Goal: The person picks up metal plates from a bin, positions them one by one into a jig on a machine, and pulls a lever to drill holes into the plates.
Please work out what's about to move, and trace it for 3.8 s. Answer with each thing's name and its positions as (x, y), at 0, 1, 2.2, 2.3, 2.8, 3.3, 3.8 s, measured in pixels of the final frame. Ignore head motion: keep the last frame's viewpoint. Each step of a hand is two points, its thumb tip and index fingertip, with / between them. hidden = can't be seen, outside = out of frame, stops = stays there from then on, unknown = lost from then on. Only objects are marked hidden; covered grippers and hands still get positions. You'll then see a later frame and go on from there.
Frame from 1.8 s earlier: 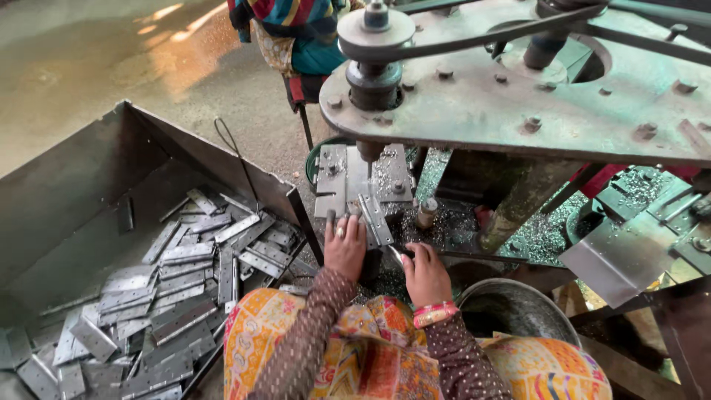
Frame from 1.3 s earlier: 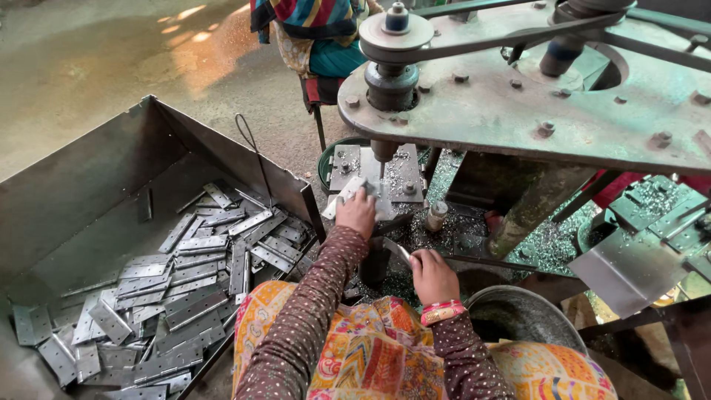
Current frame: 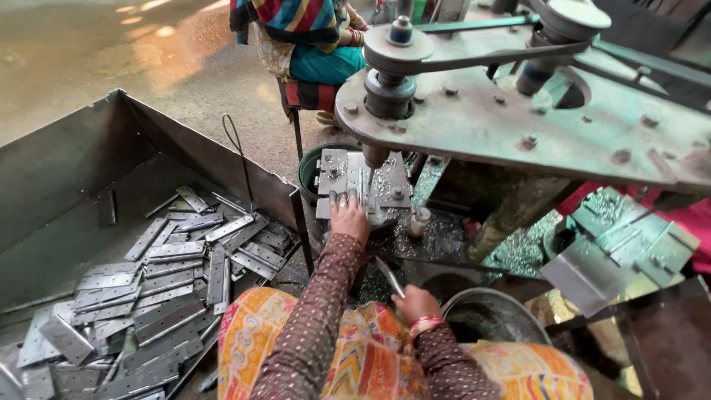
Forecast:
metal drill lever: (384, 271) (385, 270) (380, 253) (379, 250) (381, 256) (383, 267) (380, 264)
steel hinge plate: (358, 183) (360, 173) (353, 168) stops
steel hinge plate: hidden hidden (180, 315) (180, 310) (214, 254) (357, 212) (357, 200)
left hand: (361, 215)/(358, 210) (361, 211)/(359, 208) (173, 330)/(160, 311) (168, 328)/(161, 309) (202, 267)/(203, 256) (360, 231)/(346, 212) (356, 222)/(352, 222)
right hand: (394, 292)/(408, 295) (391, 291)/(406, 291) (406, 263)/(409, 265) (406, 262)/(410, 264) (402, 266)/(404, 263) (395, 277)/(400, 272) (390, 293)/(403, 290)

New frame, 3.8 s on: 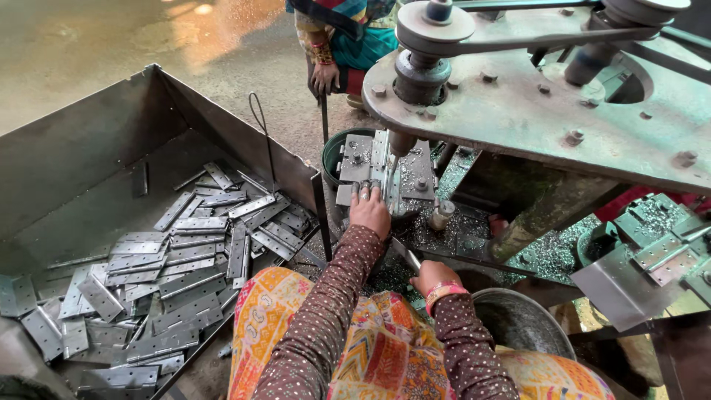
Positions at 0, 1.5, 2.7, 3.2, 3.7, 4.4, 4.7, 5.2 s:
steel hinge plate: (384, 187) (389, 170) (385, 162) (392, 193) (379, 196) (387, 185) (390, 183) (388, 170)
left hand: (381, 209)/(377, 208) (389, 198)/(383, 193) (385, 201)/(380, 199) (389, 192)/(382, 189) (386, 212)/(367, 191) (387, 207)/(381, 195) (384, 209)/(380, 201) (387, 197)/(382, 193)
right hand: (411, 282)/(425, 281) (415, 281)/(432, 284) (412, 262)/(430, 269) (425, 244)/(433, 244) (412, 256)/(425, 260) (413, 269)/(428, 266) (414, 282)/(429, 286) (415, 279)/(428, 281)

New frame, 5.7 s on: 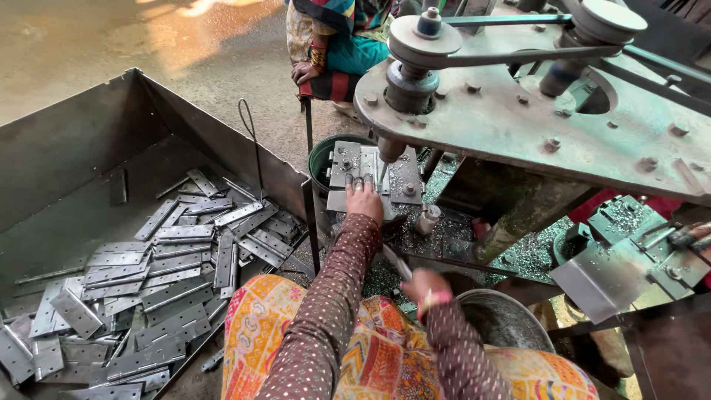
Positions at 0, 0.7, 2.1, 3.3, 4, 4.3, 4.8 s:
steel hinge plate: hidden hidden (232, 234) (375, 194) (379, 186) (373, 175) (373, 174)
left hand: (374, 204)/(370, 201) (372, 206)/(372, 203) (234, 241)/(224, 226) (373, 206)/(369, 203) (372, 210)/(368, 204) (373, 208)/(371, 201) (372, 203)/(370, 198)
right hand: (401, 283)/(412, 288) (403, 291)/(421, 299) (414, 272)/(418, 271) (401, 293)/(416, 299) (399, 290)/(414, 294) (401, 275)/(419, 277) (400, 282)/(418, 286)

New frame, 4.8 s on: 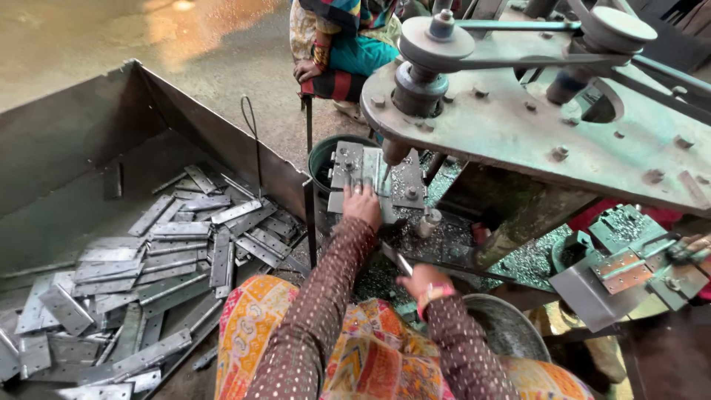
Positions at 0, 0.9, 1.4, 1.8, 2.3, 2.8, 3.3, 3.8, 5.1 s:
steel hinge plate: (375, 170) (388, 209) (378, 202) (378, 207) (380, 190) (375, 181) (374, 165) (378, 160) (377, 157)
left hand: (373, 200)/(372, 194) (376, 226)/(374, 215) (388, 200)/(375, 183) (394, 226)/(369, 207) (375, 212)/(371, 199) (375, 206)/(372, 195) (374, 201)/(372, 189) (376, 192)/(375, 184) (212, 280)/(226, 262)
right hand: (400, 279)/(418, 283) (418, 237)/(428, 243) (416, 239)/(425, 249) (411, 245)/(421, 251) (398, 297)/(416, 293) (401, 295)/(415, 293) (399, 287)/(414, 287) (405, 285)/(420, 285) (425, 266)/(420, 266)

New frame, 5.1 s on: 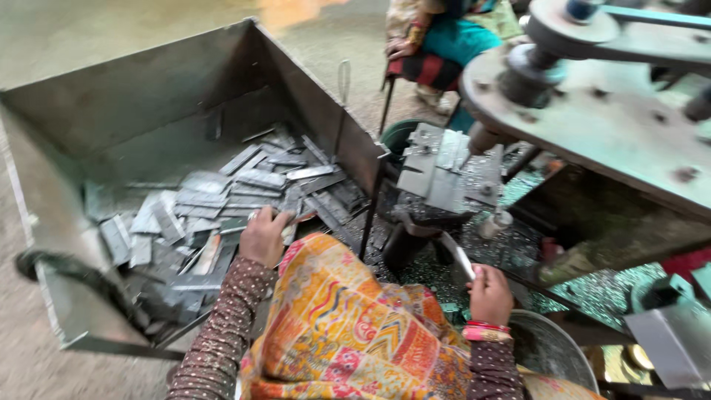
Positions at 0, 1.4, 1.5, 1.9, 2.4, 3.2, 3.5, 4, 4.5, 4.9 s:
metal drill lever: (455, 251) (457, 248) (457, 248) (456, 247) (457, 252) (452, 245) (451, 257) (449, 260) (447, 265) (452, 253)
steel hinge plate: (291, 220) (440, 187) (441, 186) (439, 184) (451, 185) (451, 176) (455, 165) (456, 155) (454, 150) (451, 156)
left hand: (278, 228)/(293, 215) (420, 196)/(423, 170) (417, 195)/(424, 174) (430, 191)/(421, 170) (444, 204)/(439, 190) (444, 201)/(440, 187) (443, 198)/(440, 188) (447, 193)/(445, 189) (446, 180)/(440, 178) (437, 207)/(437, 196)
right hand: (481, 268)/(476, 267) (474, 265)/(471, 265) (473, 265)/(471, 264) (472, 264)/(471, 264) (461, 270)/(470, 271) (454, 271)/(468, 271) (445, 287)/(461, 291) (448, 286)/(463, 289) (448, 286)/(463, 292) (463, 273)/(470, 273)

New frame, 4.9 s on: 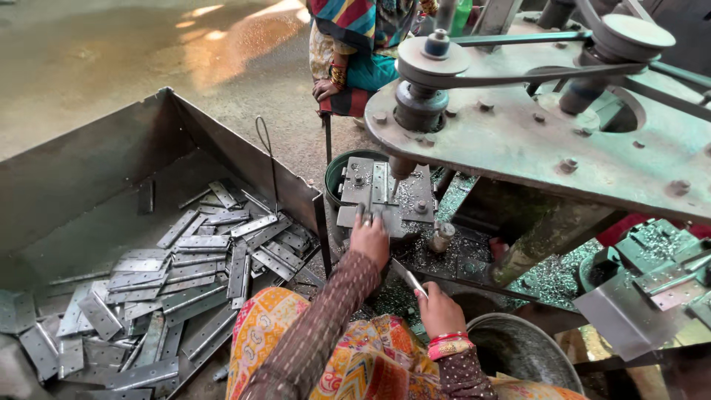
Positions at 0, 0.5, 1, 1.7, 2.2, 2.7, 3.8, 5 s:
metal drill lever: (405, 274) (410, 271) (406, 272) (408, 270) (410, 278) (405, 290) (404, 290) (417, 250)
steel hinge plate: (384, 183) (387, 186) (382, 232) (391, 224) (387, 210) (384, 206) (384, 184) (390, 180)
left hand: (382, 234)/(380, 222) (387, 216)/(382, 210) (385, 230)/(380, 226) (389, 241)/(376, 225) (387, 225)/(381, 214) (384, 220)/(381, 215) (387, 215)/(383, 215) (340, 279)/(335, 261)
right hand: (418, 292)/(427, 290) (425, 282)/(428, 278) (424, 279)/(426, 277) (423, 276)/(425, 273) (413, 299)/(431, 303) (409, 312)/(425, 320) (407, 309)/(425, 317) (510, 388)/(523, 378)

